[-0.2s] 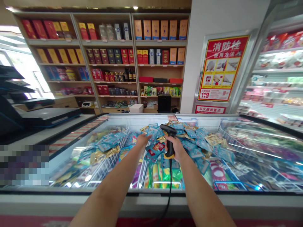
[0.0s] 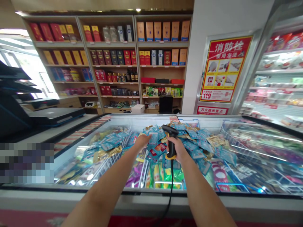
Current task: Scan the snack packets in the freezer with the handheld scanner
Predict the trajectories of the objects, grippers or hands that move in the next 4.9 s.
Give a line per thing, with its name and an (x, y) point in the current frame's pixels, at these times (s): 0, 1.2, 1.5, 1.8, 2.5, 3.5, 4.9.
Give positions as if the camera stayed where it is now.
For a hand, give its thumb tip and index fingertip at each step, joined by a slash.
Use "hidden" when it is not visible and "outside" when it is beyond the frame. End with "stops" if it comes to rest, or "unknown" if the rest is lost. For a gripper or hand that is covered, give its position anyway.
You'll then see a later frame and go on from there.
black and yellow handheld barcode scanner: (171, 140) (166, 143) (167, 144) (167, 141) (167, 141) (166, 142) (165, 145)
right hand: (168, 137)/(168, 142) (162, 140)/(162, 142) (163, 142)/(163, 144) (163, 138)/(162, 141) (163, 139)/(163, 141) (162, 139)/(162, 139) (161, 142)/(162, 147)

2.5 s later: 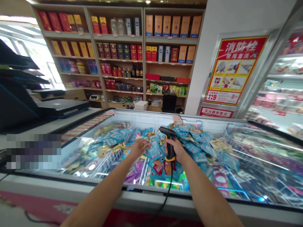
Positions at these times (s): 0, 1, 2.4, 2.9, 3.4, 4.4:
blue snack packet: hidden (153, 131) (154, 134) (135, 131) (125, 134) (125, 134)
left hand: (150, 144)/(147, 146) (152, 136)/(151, 135) (150, 137)/(150, 133) (136, 137)/(137, 134) (132, 136)/(124, 134) (146, 141)/(145, 141)

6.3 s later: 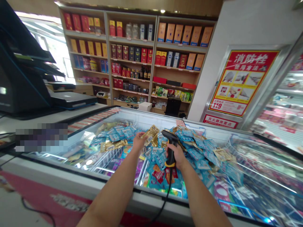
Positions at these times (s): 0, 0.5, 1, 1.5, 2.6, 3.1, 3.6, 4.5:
gold snack packet: (151, 132) (142, 131) (141, 130) hidden hidden (118, 131) (115, 138) (115, 138)
left hand: (147, 136)/(145, 134) (140, 128)/(138, 127) (145, 132)/(135, 121) unknown

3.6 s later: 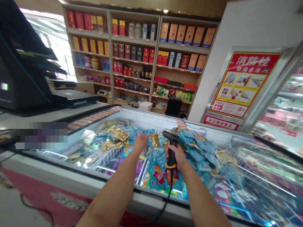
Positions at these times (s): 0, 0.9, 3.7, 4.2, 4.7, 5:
gold snack packet: (155, 140) (155, 140) (155, 136) (154, 135) (152, 133) (150, 132)

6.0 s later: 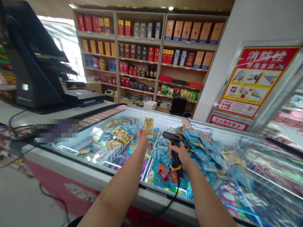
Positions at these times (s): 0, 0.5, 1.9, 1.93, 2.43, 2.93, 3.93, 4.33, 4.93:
gold snack packet: (149, 127) (137, 126) (132, 126) stops
left hand: (144, 129)/(143, 130) (136, 128)/(133, 127) (140, 127)/(142, 126) stops

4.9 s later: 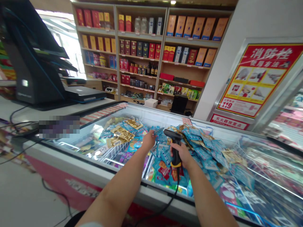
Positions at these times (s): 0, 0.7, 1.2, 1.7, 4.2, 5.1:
blue snack packet: (158, 133) (157, 129) (157, 129) (157, 130) (123, 127) (123, 127)
left hand: (155, 135)/(155, 133) (154, 132)/(153, 134) (150, 133)/(151, 131) (150, 133)/(151, 132) (141, 128)/(138, 122) (161, 142)/(158, 132)

